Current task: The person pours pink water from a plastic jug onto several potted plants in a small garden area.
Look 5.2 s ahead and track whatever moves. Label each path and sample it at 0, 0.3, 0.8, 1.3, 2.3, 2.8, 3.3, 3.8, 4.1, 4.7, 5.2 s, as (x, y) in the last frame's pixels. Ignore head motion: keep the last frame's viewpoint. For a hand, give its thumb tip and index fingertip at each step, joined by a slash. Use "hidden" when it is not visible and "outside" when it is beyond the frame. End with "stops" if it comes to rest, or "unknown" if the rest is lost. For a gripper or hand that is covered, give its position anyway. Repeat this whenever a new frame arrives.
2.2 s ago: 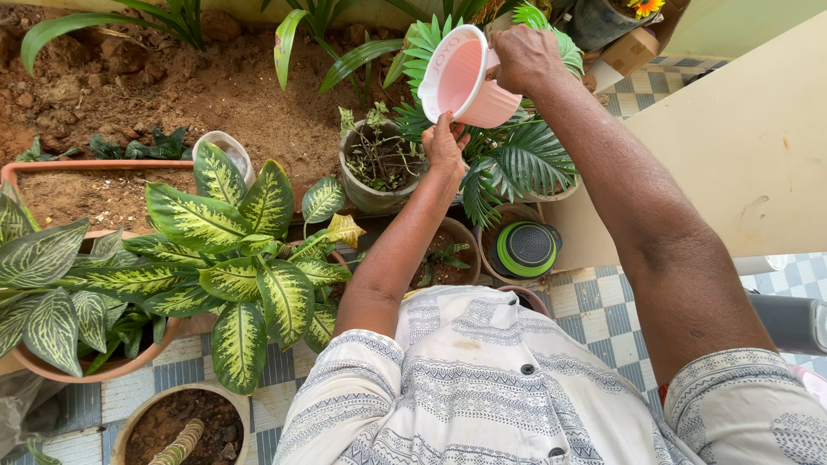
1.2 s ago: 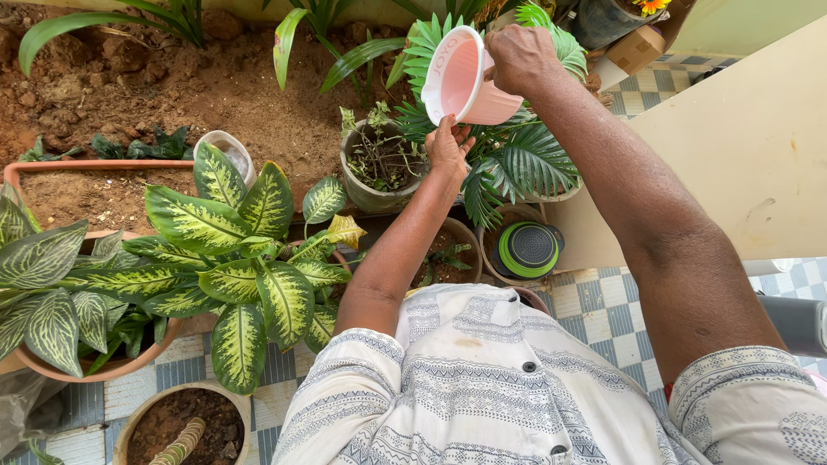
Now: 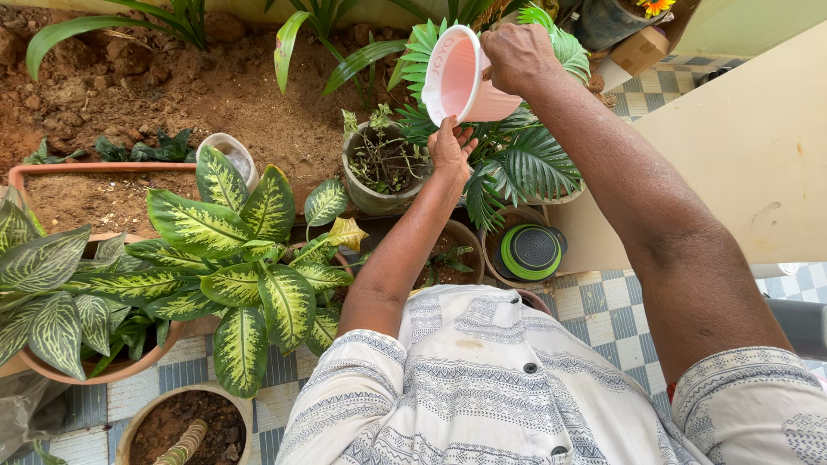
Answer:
right hand: (487, 80)/(494, 46) (487, 80)/(494, 47) (492, 82)/(500, 49) (496, 86)/(500, 49) (493, 81)/(495, 54) stops

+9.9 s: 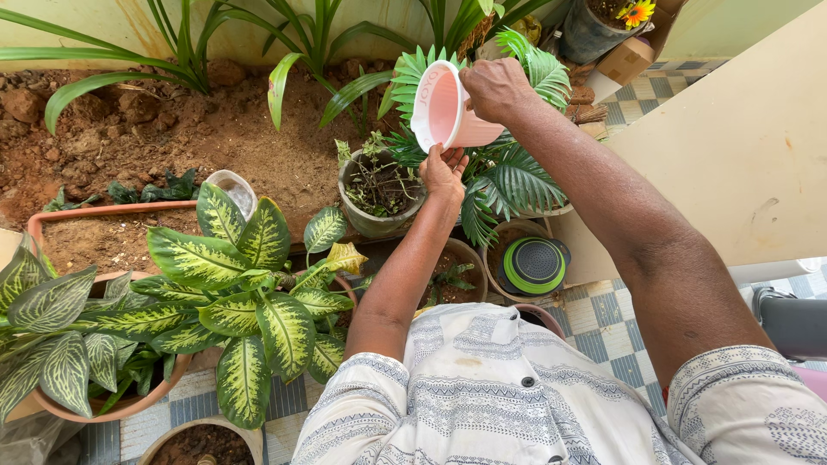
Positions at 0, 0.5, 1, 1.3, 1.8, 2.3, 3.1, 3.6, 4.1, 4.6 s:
pink plastic jug with white rim: (455, 110) (455, 110) (453, 108) (454, 107) (455, 109) (452, 110) (448, 123) (442, 138) (444, 145) (448, 129)
left hand: (438, 146)/(442, 144) (437, 146)/(443, 145) (435, 144)/(441, 144) (437, 143)/(442, 143) (438, 144)/(444, 145) (437, 145)/(442, 145) (426, 151)/(426, 155) (418, 153)/(414, 158) (418, 162)/(406, 161) (429, 168)/(413, 144)
right hand: (469, 111)/(479, 88) (468, 113)/(479, 90) (465, 109)/(477, 83) (467, 109)/(479, 85) (467, 110)/(478, 86) (464, 111)/(476, 87) (466, 129)/(478, 101) (462, 144)/(476, 123) (469, 155)/(484, 139) (477, 128)/(490, 112)

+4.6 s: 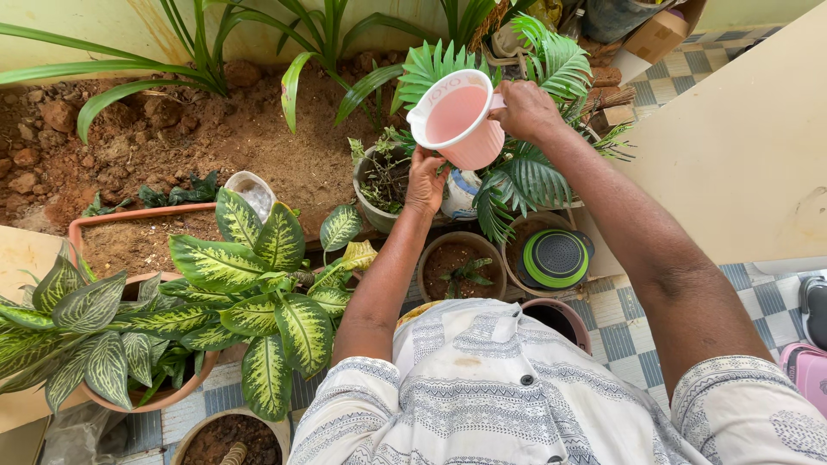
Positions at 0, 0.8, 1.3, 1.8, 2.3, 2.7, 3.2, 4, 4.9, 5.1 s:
pink plastic jug with white rim: (459, 119) (467, 102) (472, 98) stops
left hand: (440, 159)/(425, 135) (476, 134)/(448, 122) (482, 130)/(452, 121) (483, 128)/(455, 121) (483, 129)/(457, 120) stops
right hand: (488, 116)/(502, 99) (482, 86)/(486, 56) (483, 79)/(489, 52) (483, 76)/(488, 50) (480, 74)/(487, 48) (479, 74)/(484, 48) stops

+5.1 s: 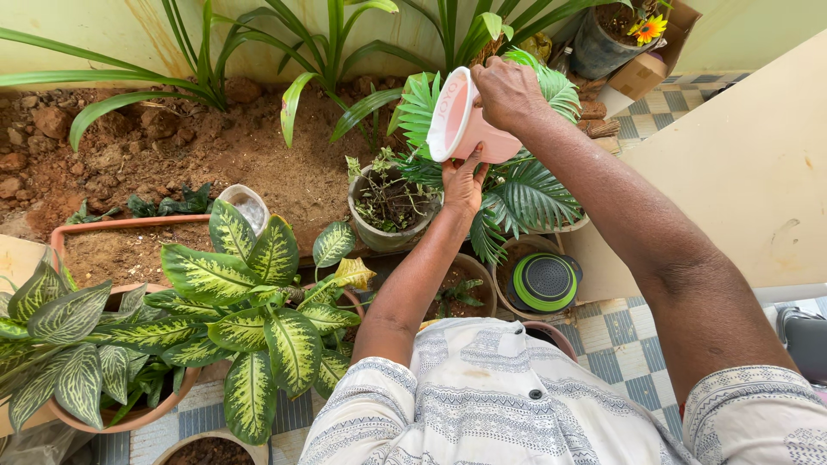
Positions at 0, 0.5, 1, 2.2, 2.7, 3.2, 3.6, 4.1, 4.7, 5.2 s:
pink plastic jug with white rim: (473, 121) (471, 123) (470, 130) (473, 133) (472, 129) (470, 130) (466, 139) (460, 135) (455, 140) (458, 149)
left hand: (481, 150)/(456, 139) (480, 152)/(454, 142) (482, 163)/(449, 144) (481, 162)/(456, 151) (480, 160)/(461, 149) (477, 162)/(450, 148) (477, 171)/(443, 148) (472, 162)/(404, 140) (478, 163)/(452, 153) (470, 168)/(445, 164)
right hand: (478, 105)/(483, 79) (484, 104)/(490, 80) (493, 123)/(506, 99) (485, 123)/(494, 97) (481, 118)/(488, 92) (482, 126)/(495, 97) (492, 147)/(508, 120) (493, 147)/(511, 133) (484, 162)/(501, 151) (503, 159)/(503, 132)

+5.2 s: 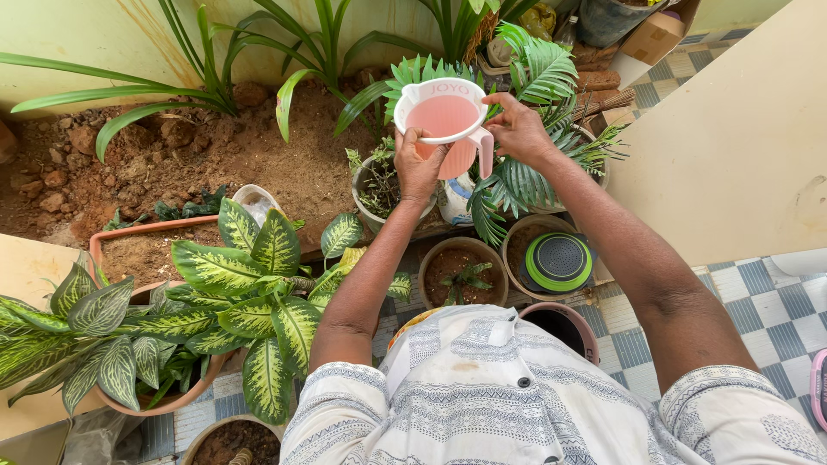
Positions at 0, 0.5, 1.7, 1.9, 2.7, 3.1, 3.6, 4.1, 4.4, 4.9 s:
pink plastic jug with white rim: (442, 124) (434, 137) (413, 140) (410, 139) (400, 141) (392, 138) (376, 145) (368, 148) stops
left hand: (454, 141)/(430, 140) (438, 154)/(414, 143) (427, 181)/(404, 162) (426, 179)/(400, 162) (395, 174)/(377, 150) (373, 161)/(359, 133) (349, 151)/(341, 123) (342, 144)/(339, 119) (342, 143)/(342, 116) (347, 138)/(346, 112)
right hand: (488, 128)/(486, 102) (471, 146)/(466, 129) (425, 158)/(432, 144) (421, 157)/(429, 144) (419, 150)/(442, 116) (409, 169)/(429, 139) (377, 182)/(389, 140) (360, 181)/(376, 152) (355, 184)/(364, 158) (354, 183)/(360, 161)

